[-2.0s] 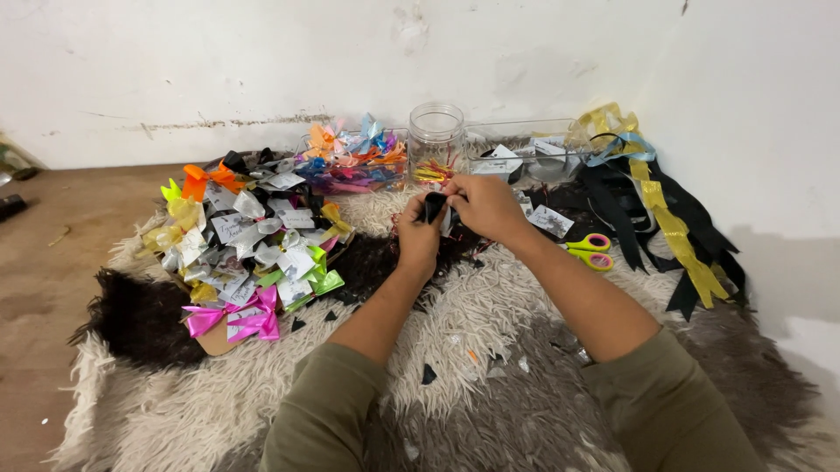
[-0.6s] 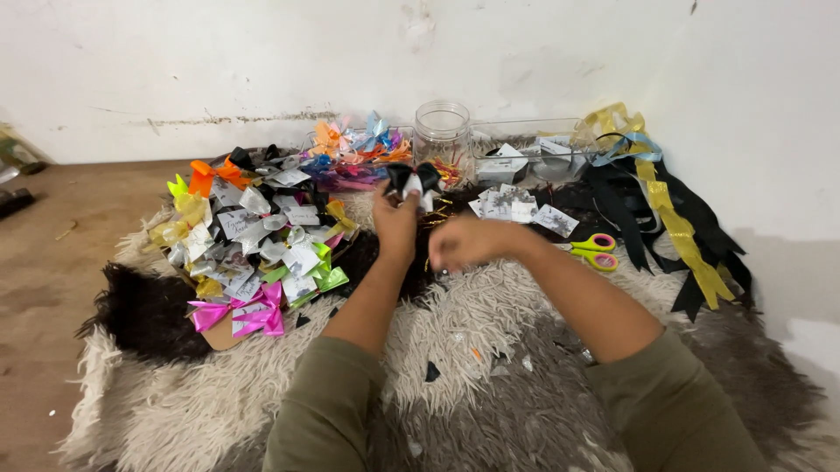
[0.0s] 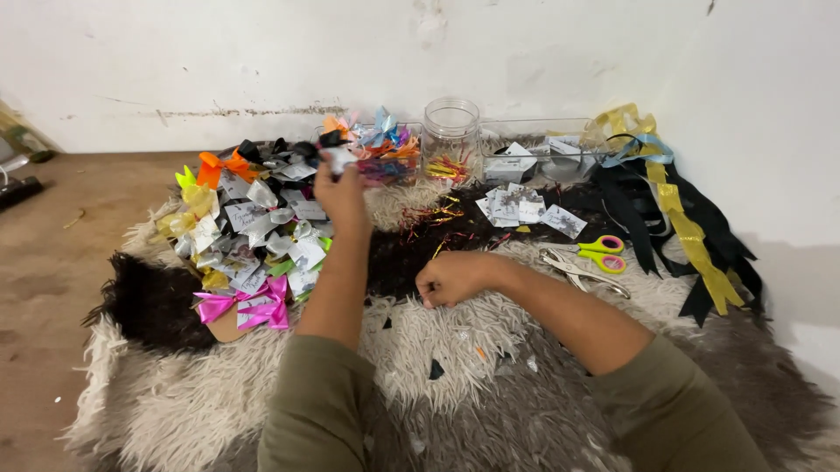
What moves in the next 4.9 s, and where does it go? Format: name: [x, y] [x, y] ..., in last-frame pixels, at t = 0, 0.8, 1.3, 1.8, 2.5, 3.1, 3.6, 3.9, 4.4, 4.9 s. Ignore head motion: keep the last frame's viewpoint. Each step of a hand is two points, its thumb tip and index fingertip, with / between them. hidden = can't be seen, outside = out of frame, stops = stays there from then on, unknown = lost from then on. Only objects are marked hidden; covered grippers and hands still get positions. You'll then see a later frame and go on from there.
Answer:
black bow with white tag: [335, 155] [275, 182] [296, 179] stops
sheer gold ribbon: [617, 126] [617, 126] [617, 126] [617, 126] [660, 137] [528, 197] [534, 192] [514, 192] [479, 193] [462, 186]
left hand: [358, 164]/[347, 153] [325, 162]/[263, 168] [467, 228]/[471, 200] [477, 240]/[473, 218] [482, 236]/[477, 210] [513, 228]/[526, 214] [511, 220]/[469, 168] [493, 209]/[509, 211] [446, 191]/[454, 192] [434, 184]/[439, 183]
right hand: [431, 311]/[439, 309] [430, 310]/[440, 307] [480, 245]/[479, 245] [650, 178]/[652, 183] [703, 140]/[688, 131] [532, 179]/[521, 171] [522, 174]/[509, 163] [499, 166]/[491, 151] [507, 186]/[494, 171] [477, 198]/[466, 201]

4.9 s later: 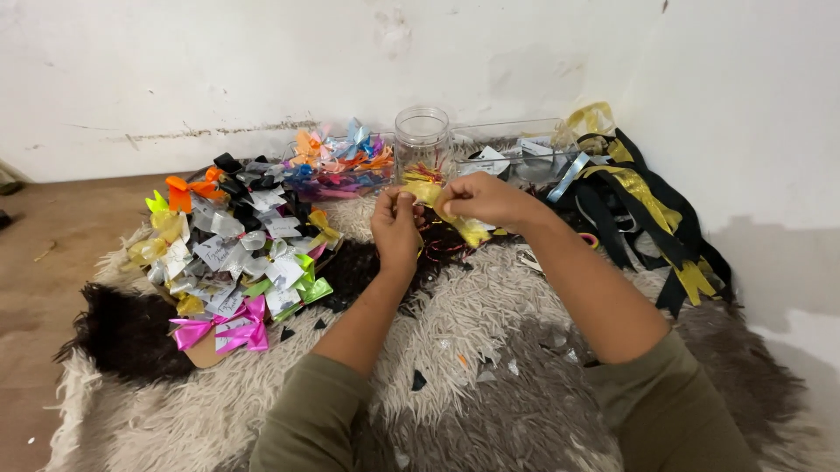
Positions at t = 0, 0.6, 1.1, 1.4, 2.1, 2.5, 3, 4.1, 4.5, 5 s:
sheer gold ribbon: [430, 195] [444, 195] [445, 201] [442, 210] [442, 212] [435, 208] [438, 195] [455, 216] [452, 223] [444, 217]
light blue ribbon: [568, 177] [568, 177] [568, 177] [568, 177] [600, 165] [610, 165] stops
bunch of black ribbons: [651, 224] [651, 224] [651, 224] [651, 224] [620, 202] [650, 217] stops
left hand: [405, 194]/[410, 193] [431, 205]/[440, 194] [452, 223]/[450, 209] [449, 220]/[447, 209] [448, 226]/[446, 213] [448, 218]/[442, 207] [449, 221]/[444, 207] [453, 230]/[450, 222] [452, 227]/[448, 217] [444, 219]/[441, 214]
right hand: [447, 206]/[437, 210] [442, 203]/[445, 198] [449, 211]/[457, 206] [465, 186]/[468, 186] [619, 137]/[623, 134] [444, 215]/[446, 208] [446, 204]/[456, 200] [460, 176]/[446, 184] [458, 209]/[462, 210] [453, 209]/[455, 206]

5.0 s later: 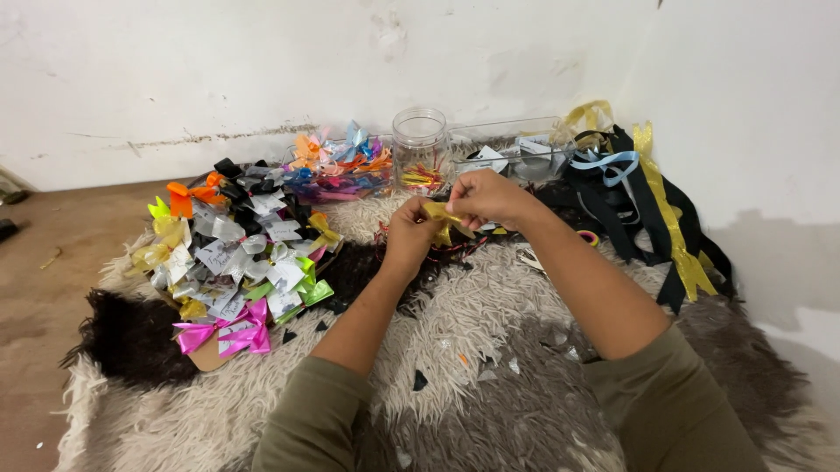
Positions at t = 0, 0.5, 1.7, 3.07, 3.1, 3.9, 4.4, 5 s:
sheer gold ribbon: [442, 216] [442, 221] [420, 201] [435, 200] [435, 200] [428, 202] [421, 204] [416, 212]
left hand: [443, 218]/[439, 213] [450, 214]/[440, 218] [406, 201]/[402, 199] [422, 201]/[417, 189] [421, 201]/[417, 189] [414, 202]/[413, 194] [412, 205]/[411, 196] [423, 210]/[423, 201]
right hand: [452, 208]/[454, 205] [455, 216]/[453, 215] [454, 247]/[461, 246] [431, 208]/[438, 205] [431, 208]/[437, 205] [429, 218]/[429, 215] [426, 224]/[425, 222] [427, 208]/[427, 203]

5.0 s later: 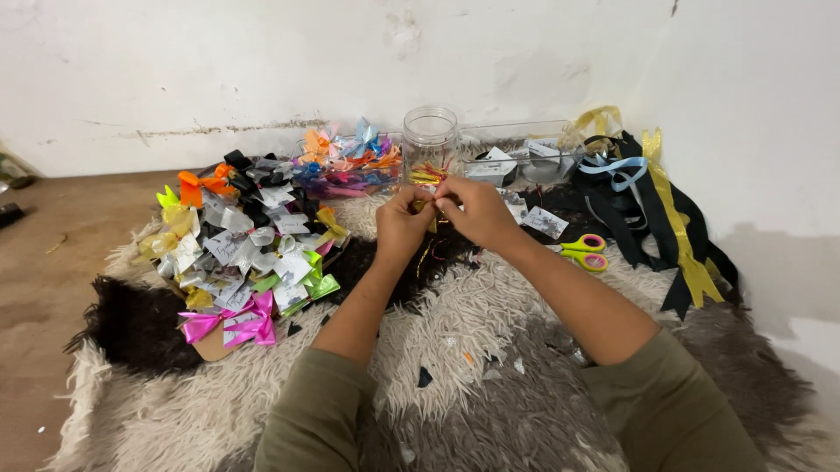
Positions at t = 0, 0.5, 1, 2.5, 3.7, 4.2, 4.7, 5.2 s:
sheer gold ribbon: [427, 210] [455, 219] [463, 221] [455, 218] [445, 208] [444, 210] [445, 213] [451, 216]
red metallic twist tie: [434, 195] [447, 197] [459, 209] [447, 196] [443, 191] [438, 192] [438, 195] [444, 202]
left hand: [433, 208]/[433, 199] [444, 217]/[453, 213] [450, 220]/[459, 220] [451, 223]/[450, 213] [441, 213]/[433, 194] [439, 210]/[428, 191] [440, 211]/[430, 194] [445, 212]/[437, 191]
right hand: [438, 206]/[438, 201] [457, 203]/[454, 204] [460, 202]/[459, 205] [453, 199]/[454, 201] [445, 209]/[452, 193] [450, 209]/[448, 201] [450, 212]/[448, 205] [454, 212]/[460, 213]

